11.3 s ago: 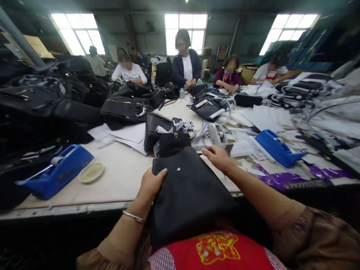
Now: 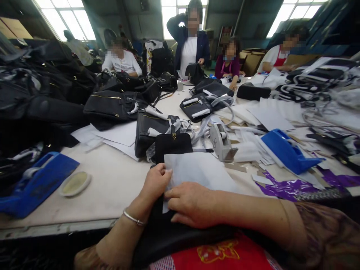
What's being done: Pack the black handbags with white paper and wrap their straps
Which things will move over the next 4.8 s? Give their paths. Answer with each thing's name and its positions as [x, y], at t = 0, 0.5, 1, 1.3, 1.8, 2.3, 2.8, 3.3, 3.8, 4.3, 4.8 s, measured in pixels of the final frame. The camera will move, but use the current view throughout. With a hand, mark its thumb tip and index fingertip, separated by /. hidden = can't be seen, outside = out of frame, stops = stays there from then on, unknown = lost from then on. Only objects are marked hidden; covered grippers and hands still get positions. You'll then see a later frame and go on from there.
black flap handbag with straps: [183, 210] [182, 212] [182, 213] [181, 211] [183, 180] [182, 194] [182, 209] [180, 208] [179, 213] [183, 210] [181, 215]
white tissue paper sheet: [197, 174] [173, 180] [178, 167] [178, 169] [181, 172] [181, 176] [184, 182] [180, 181] [183, 191] [169, 196] [169, 200]
left hand: [172, 170]/[171, 167] [148, 168]/[144, 163] [189, 178]/[189, 168] [184, 189]/[183, 170] [180, 188]/[180, 169] [181, 189]/[181, 170] [185, 196]/[182, 171] [183, 196]/[179, 171] [182, 197]/[180, 175] [158, 201]/[147, 187] [158, 205]/[153, 199]
right hand: [173, 218]/[172, 212] [170, 202]/[165, 176] unknown

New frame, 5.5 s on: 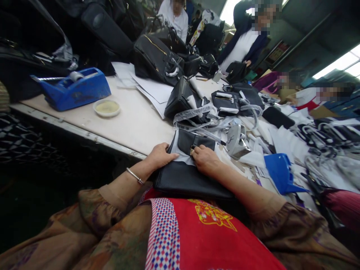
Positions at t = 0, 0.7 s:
white tissue paper sheet: [183, 155] [198, 155]
left hand: [178, 155]/[172, 150] [188, 143]/[181, 148]
right hand: [195, 158]/[194, 157] [219, 154]/[212, 157]

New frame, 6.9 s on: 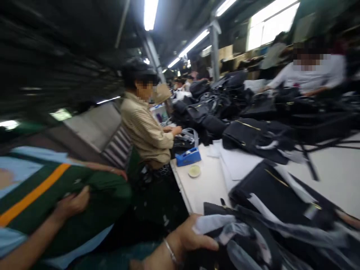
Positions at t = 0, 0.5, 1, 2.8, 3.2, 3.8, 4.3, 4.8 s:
black flap handbag with straps: [253, 246] [263, 264] outside hidden outside outside outside outside

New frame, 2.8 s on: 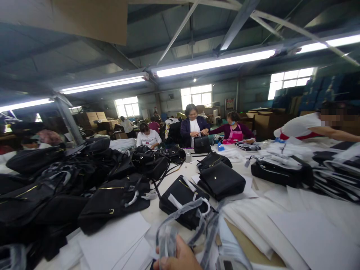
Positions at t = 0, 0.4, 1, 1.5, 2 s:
black flap handbag with straps: [191, 254] outside outside outside outside
right hand: [160, 262]/[160, 243] outside outside outside outside

